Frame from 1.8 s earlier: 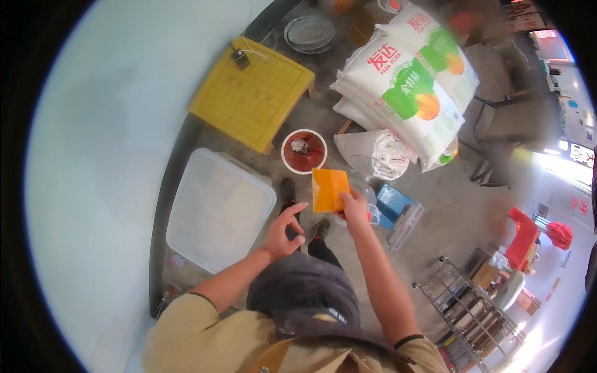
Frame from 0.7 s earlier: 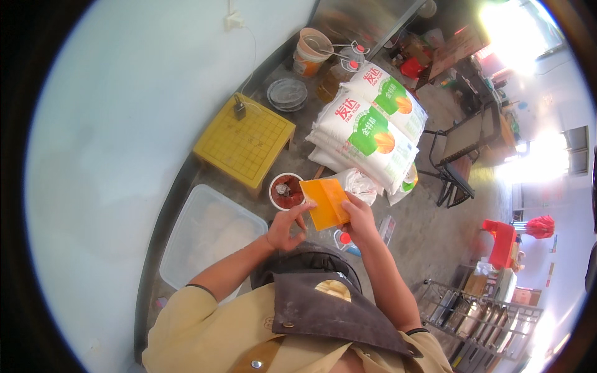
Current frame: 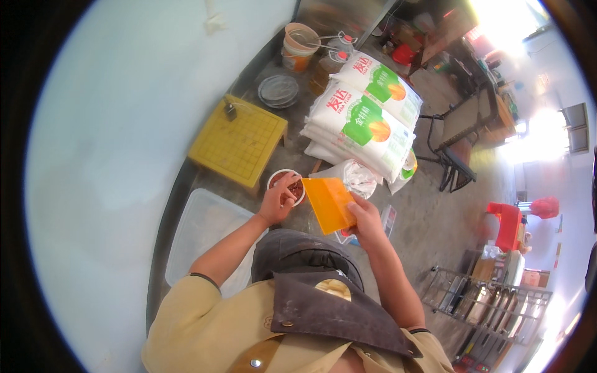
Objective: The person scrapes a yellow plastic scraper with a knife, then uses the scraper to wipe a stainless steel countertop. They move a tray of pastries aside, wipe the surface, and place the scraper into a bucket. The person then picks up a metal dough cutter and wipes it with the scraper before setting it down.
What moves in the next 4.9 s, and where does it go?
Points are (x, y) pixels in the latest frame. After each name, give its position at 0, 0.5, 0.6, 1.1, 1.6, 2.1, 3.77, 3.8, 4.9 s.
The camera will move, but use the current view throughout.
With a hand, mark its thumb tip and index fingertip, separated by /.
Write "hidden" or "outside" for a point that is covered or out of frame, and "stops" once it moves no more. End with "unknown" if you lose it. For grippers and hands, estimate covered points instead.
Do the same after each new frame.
orange-yellow plastic scraper: (330, 204) (332, 198) (330, 200) (332, 200) (316, 185) (324, 183) (345, 170) (345, 170) (287, 178)
left hand: (293, 199)/(293, 174) (310, 229)/(325, 205) (308, 224)/(324, 200) (291, 189)/(299, 168) (301, 181)/(302, 162) (306, 178)/(308, 171) (314, 172)/(317, 165) (313, 172)/(316, 164) (276, 165)/(288, 168)
right hand: (350, 205)/(342, 195) (352, 197)/(344, 190) (352, 198)/(344, 190) (350, 204)/(345, 195) (322, 198)/(325, 184) (325, 188)/(327, 177) (356, 178)/(353, 174) (358, 178)/(355, 173) (292, 182)/(296, 171)

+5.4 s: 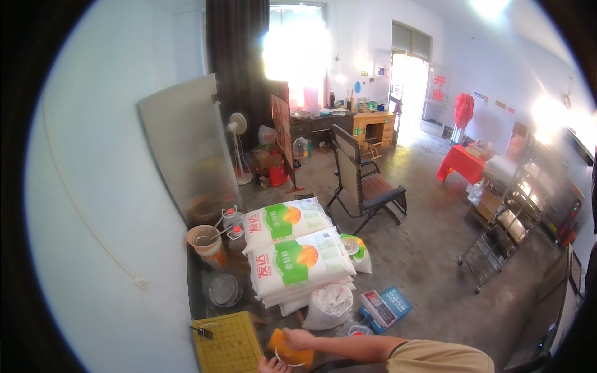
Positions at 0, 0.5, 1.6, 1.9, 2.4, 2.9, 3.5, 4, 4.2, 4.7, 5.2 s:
orange-yellow plastic scraper: (289, 349) (286, 355) (428, 362) (492, 351) (526, 341) (547, 321) (562, 310) (565, 320) hidden hidden hidden
left hand: (262, 356)/(274, 351) (262, 351)/(270, 349) (396, 357)/(402, 358) (461, 355)/(460, 358) (516, 342)/(513, 345) (538, 320)/(535, 323) (555, 297)/(553, 301) (569, 285)/(567, 287) (568, 285)/(567, 288) (568, 297)/(567, 300) unknown
right hand: (282, 343)/(286, 335) (284, 348)/(287, 340) (429, 359)/(428, 350) (493, 352)/(493, 349) (524, 346)/(524, 346) (544, 324)/(542, 326) (559, 313)/(557, 315) (561, 326)/(559, 328) unknown

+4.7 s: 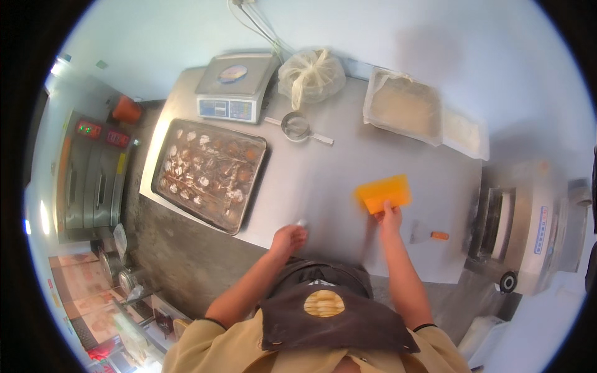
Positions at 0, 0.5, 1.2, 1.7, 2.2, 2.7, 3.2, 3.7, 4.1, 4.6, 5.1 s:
orange-yellow plastic scraper: (384, 194) (368, 174) (368, 174) (368, 174) (368, 174) (368, 174) (368, 174) (368, 174) (368, 174) (368, 174) hidden
metal putty knife with wooden handle: (429, 234) (426, 235) (400, 220) (316, 229) (237, 236) (221, 240) (230, 241) (245, 237) (256, 229) (304, 225) (270, 279)
metal ring cutter with flat bar: (297, 127) (298, 129) (312, 174) (289, 196) (254, 199) (250, 196) (257, 193) (259, 194) (261, 194) (259, 195) (234, 210)
left hand: (296, 225)/(301, 226) (295, 135)/(296, 139) (307, 187)/(299, 171) (294, 211)/(281, 191) (263, 212)/(255, 193) (258, 208)/(251, 189) (263, 206)/(255, 187) (267, 207)/(260, 188) (272, 207)/(265, 186) (265, 203)/(265, 179) (229, 211)/(249, 186)
right hand: (386, 200)/(384, 198) (425, 242)/(429, 228) (407, 232)/(413, 228) (343, 234)/(340, 221) (274, 238)/(269, 230) (257, 237)/(252, 231) (263, 238)/(260, 232) (271, 226)/(273, 219) (271, 214)/(282, 205) (301, 196)/(302, 194) (288, 223)/(290, 207)

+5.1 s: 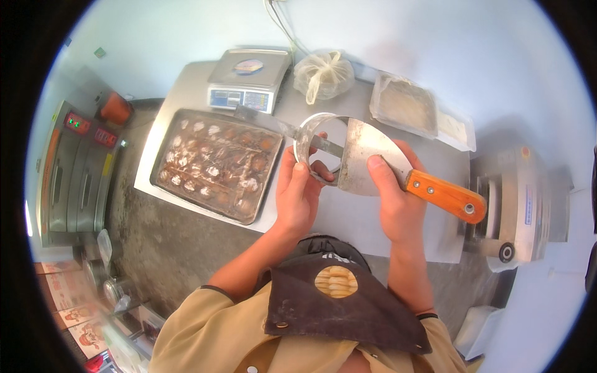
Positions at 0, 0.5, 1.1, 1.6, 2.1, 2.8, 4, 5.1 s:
metal putty knife with wooden handle: (403, 175) (412, 182) (418, 180) (421, 180) (418, 177) (418, 178) (410, 192) (415, 186)
metal ring cutter with flat bar: (323, 149) (325, 150) (329, 151) (331, 152) (329, 151) (331, 152) (336, 162) (332, 163)
left hand: (301, 160)/(314, 142) (305, 166)/(313, 137) (309, 169)/(317, 140) (311, 170)/(317, 143) (311, 167)/(316, 142) (312, 168)/(317, 146) (314, 161)/(325, 149) (325, 191)/(324, 183)
right hand: (377, 157)/(373, 147) (383, 162)/(381, 153) (391, 159)/(388, 153) (390, 159)/(384, 152) (388, 157)/(381, 151) (388, 157)/(381, 150) (376, 175)/(371, 166) (393, 176)/(392, 171)

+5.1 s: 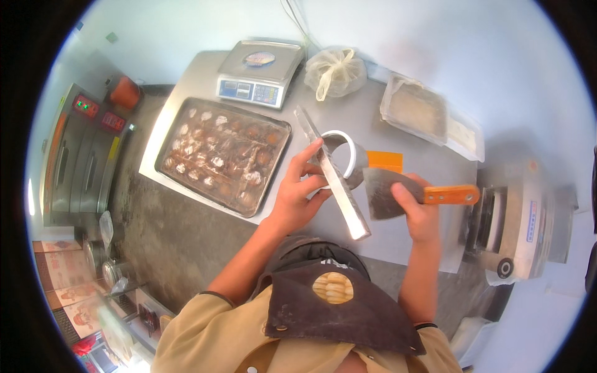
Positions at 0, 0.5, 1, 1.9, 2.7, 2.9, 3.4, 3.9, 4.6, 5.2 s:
metal putty knife with wooden handle: (418, 194) (413, 217) (408, 201) (369, 227) (351, 185) (353, 183) (338, 179) (370, 192) (389, 204) (400, 223)
metal ring cutter with flat bar: (336, 163) (340, 173) (357, 187) (340, 209) (341, 211) (343, 211) (341, 213) (338, 208) (315, 190) (324, 189)
left hand: (327, 191)/(326, 183) (328, 200)/(334, 196) (349, 216)/(353, 213) (334, 227)/(336, 222) (336, 218)/(332, 202) (337, 218)/(332, 202) (334, 218)/(329, 203) (329, 211)/(328, 202) (328, 200)/(338, 184) (332, 199)/(336, 201)
right hand: (397, 181)/(396, 176) (397, 213)/(393, 193) (396, 194)/(394, 183) (354, 221)/(364, 219) (338, 185)/(349, 176) (339, 184)/(350, 175) (332, 180)/(336, 168) (361, 192)/(368, 182) (383, 202)/(389, 188) (396, 216)/(390, 218)

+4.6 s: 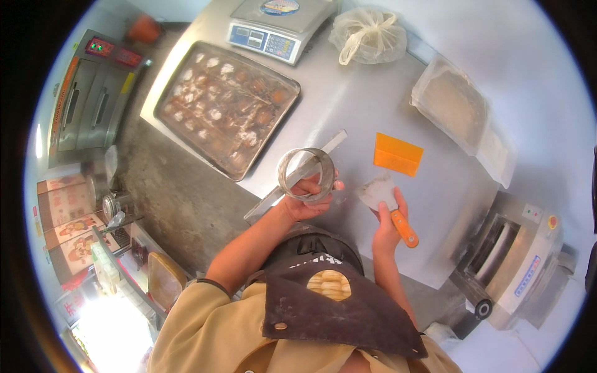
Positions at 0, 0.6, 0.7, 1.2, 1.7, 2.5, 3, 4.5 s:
metal putty knife with wooden handle: (389, 208) (399, 220) (387, 200) hidden hidden hidden hidden hidden
metal ring cutter with flat bar: (306, 174) (317, 174) (329, 174) (318, 174) (318, 133) (297, 173) (292, 166) (252, 160)
left hand: (317, 190)/(335, 173) (324, 188)/(328, 191) (334, 186)/(334, 195) (335, 176)/(344, 180) (330, 156)/(340, 147) (316, 124)/(323, 113) (312, 117)/(319, 105) (231, 158)/(243, 147)
right hand: (382, 205)/(395, 190) (397, 211)/(390, 211) (388, 199)/(383, 199) (286, 156)/(291, 145) (265, 145)/(275, 135) (256, 129)/(267, 120) (258, 126)/(270, 117) (265, 154)/(265, 148)

